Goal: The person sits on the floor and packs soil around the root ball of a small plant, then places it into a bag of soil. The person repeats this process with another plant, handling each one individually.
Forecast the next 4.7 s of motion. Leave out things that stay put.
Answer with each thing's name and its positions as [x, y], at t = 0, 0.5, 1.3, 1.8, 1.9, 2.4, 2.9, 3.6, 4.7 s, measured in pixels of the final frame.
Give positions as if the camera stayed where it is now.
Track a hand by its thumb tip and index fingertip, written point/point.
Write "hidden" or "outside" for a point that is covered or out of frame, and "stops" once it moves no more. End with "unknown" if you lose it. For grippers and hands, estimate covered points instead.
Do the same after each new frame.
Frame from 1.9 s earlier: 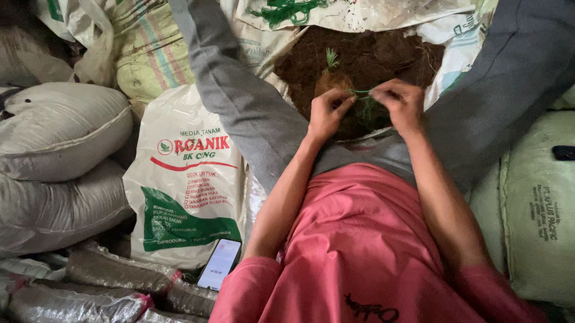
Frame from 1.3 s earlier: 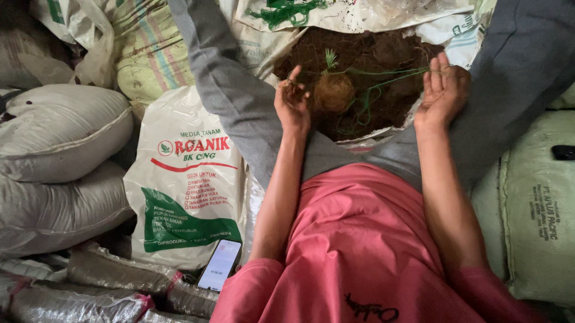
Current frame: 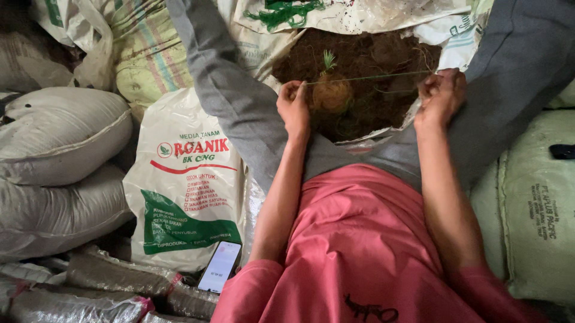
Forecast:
length of green string: [367, 78] [360, 126] [348, 108] [354, 96] [360, 94] [367, 101] [360, 90] [371, 87] [364, 103]
left hand: [303, 83]/[302, 84] [359, 109]/[360, 103] [347, 103]/[346, 97] [345, 106]/[344, 93] [343, 106]/[341, 93] [352, 100]/[354, 102] [323, 83]/[323, 86] [289, 89]/[286, 86] [353, 106]/[353, 98]
right hand: [452, 67]/[446, 73] [352, 117]/[354, 102] [388, 88]/[399, 67] [411, 79]/[403, 80] [444, 70]/[437, 68] [392, 78]/[384, 82] [413, 78]/[423, 73] [477, 69]/[487, 72] [368, 99]/[372, 98]

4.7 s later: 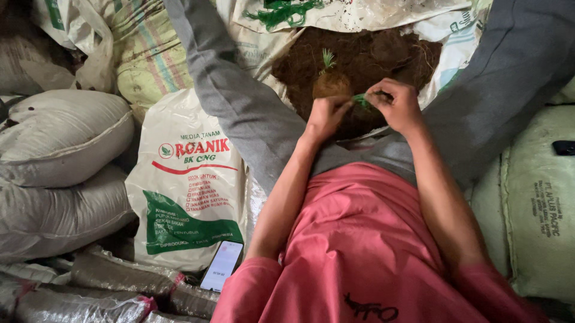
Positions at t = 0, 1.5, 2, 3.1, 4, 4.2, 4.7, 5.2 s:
length of green string: [361, 101] [377, 100] [384, 100] [388, 98] [374, 108] [372, 108] [369, 107] [349, 117]
left hand: [350, 104]/[351, 96] [355, 135]/[350, 140] [351, 121]/[343, 128] [363, 102]/[364, 99] [312, 80]/[318, 85] [343, 92]/[339, 89] [351, 100]/[346, 97] [331, 96]/[333, 97]
right hand: [365, 97]/[369, 96] [435, 66]/[431, 71] [421, 72]/[415, 73] [422, 71]/[415, 73] [408, 88]/[414, 77] [419, 83]/[422, 70] [381, 84]/[383, 75] [332, 104]/[334, 108]

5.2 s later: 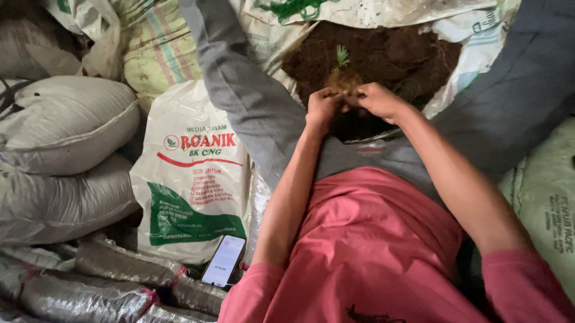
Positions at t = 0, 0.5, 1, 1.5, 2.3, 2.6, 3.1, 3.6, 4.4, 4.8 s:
small plant with coir-wrapped root ball: [345, 83] [345, 83] [346, 85] [349, 88] [348, 89] [342, 82] [335, 60] [379, 82] [392, 41] [365, 50]
length of green string: [361, 115] [366, 120] [365, 120] [364, 117] [367, 118] [363, 116] [363, 112] [408, 55] [387, 55] [372, 55]
left hand: [344, 93]/[346, 94] [340, 72]/[327, 80] [335, 71]/[330, 67] [338, 69]/[337, 66] [345, 75]/[343, 69] [336, 67]/[333, 61] [322, 52]/[319, 47] [368, 55]/[368, 58] [376, 19]/[363, 10] [355, 30]/[357, 19]
right hand: [346, 101]/[347, 105] [359, 79]/[362, 73] [351, 76]/[350, 68] [354, 77]/[354, 69] [355, 79]/[355, 72] [360, 73]/[363, 70] [372, 60]/[371, 56] [420, 27]/[421, 29] [345, 94]/[343, 84] [386, 66]/[383, 72]

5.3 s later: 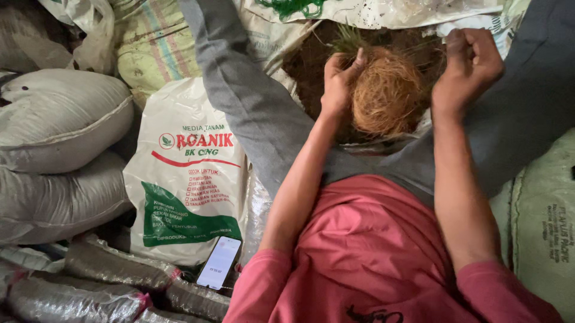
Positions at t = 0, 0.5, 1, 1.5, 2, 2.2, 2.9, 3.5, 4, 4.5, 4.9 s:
small plant with coir-wrapped root ball: [386, 90] [387, 97] [380, 102] [379, 101] [378, 86] [373, 73] [376, 77] [372, 104] [384, 122] [385, 124] [384, 108]
length of green string: [427, 49] [412, 52] [409, 59] hidden hidden hidden [368, 111] [377, 104] [386, 98] [405, 86] [381, 106]
left hand: [362, 54]/[365, 52] [360, 67]/[370, 66] [379, 83]/[376, 70] [373, 94]/[356, 56] [338, 62]/[364, 53] [326, 58]/[347, 40] [344, 63]/[351, 47] [358, 81]/[360, 76] [366, 109]/[374, 96] [361, 116]/[376, 93] [339, 100]/[366, 84]
right hand: [457, 37]/[453, 42] [437, 42]/[434, 46] [431, 54]/[428, 56] [411, 54]/[412, 51] [403, 64]/[379, 58] [380, 83]/[381, 69] [367, 115]/[373, 115] [370, 98]/[371, 95] [395, 92]/[406, 84] [417, 73]/[414, 74] [387, 86]/[384, 83]

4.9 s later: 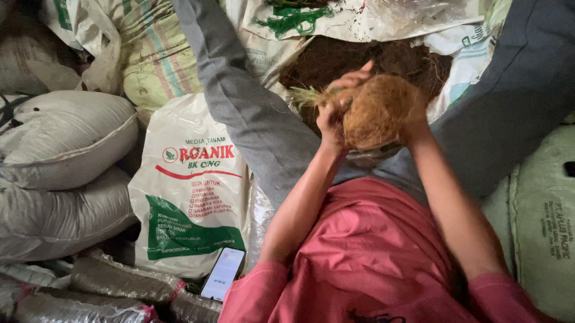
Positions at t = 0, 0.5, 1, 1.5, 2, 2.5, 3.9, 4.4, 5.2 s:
small plant with coir-wrapped root ball: [377, 110] [369, 85] [371, 94] [365, 102] [364, 108] [365, 104] [353, 82] [354, 70] [369, 92]
length of green string: [374, 110] [350, 132] [363, 129] [390, 119] [384, 82] [378, 77] [363, 128] [356, 135] [389, 85]
left hand: [333, 105]/[359, 88] [329, 76]/[337, 56] [338, 82]/[345, 69] [339, 88]/[343, 83] [342, 93]/[336, 82] [364, 98]/[349, 73] [323, 75]/[330, 59] [335, 72]/[329, 59] [369, 94]/[354, 71]
right hand: [380, 91]/[377, 88] [350, 137]/[351, 130] [366, 135]/[371, 127] [376, 88]/[385, 91] [378, 71]/[379, 74] [375, 69]/[381, 69] [356, 107]/[355, 100] [357, 116]/[360, 114] [399, 67]/[405, 70]

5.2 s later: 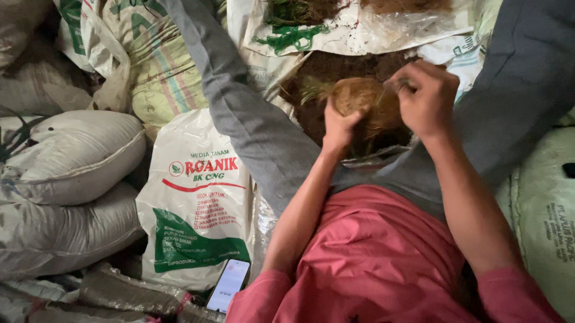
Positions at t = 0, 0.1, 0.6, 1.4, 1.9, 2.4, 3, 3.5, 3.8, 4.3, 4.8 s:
small plant with coir-wrapped root ball: [364, 104] [366, 102] [360, 98] [347, 104] [357, 114] [368, 112] [357, 108] [353, 111] [365, 113] [371, 114] [362, 106]
length of green string: [381, 97] [382, 95] [378, 97] [358, 113] [370, 108] [360, 114] [368, 107] [361, 112] [364, 120] [371, 119] [369, 113]
left hand: [364, 105]/[349, 84] [368, 107]/[353, 84] [334, 94]/[344, 82] [329, 100]/[335, 90] [332, 114]/[343, 97] [330, 100]/[351, 95] [325, 95]/[344, 87] [330, 101]/[344, 88] [339, 100]/[356, 90] [354, 101]/[361, 91] [326, 96]/[351, 92]
right hand: [390, 80]/[396, 83] [394, 76]/[400, 79] [386, 90]/[391, 92] [367, 110]/[374, 111] [397, 77]/[400, 76] [388, 84]/[390, 79] [371, 95]/[371, 85] [382, 88]/[384, 87] [383, 89]/[382, 87] [388, 90]/[388, 89] [366, 108]/[366, 96]

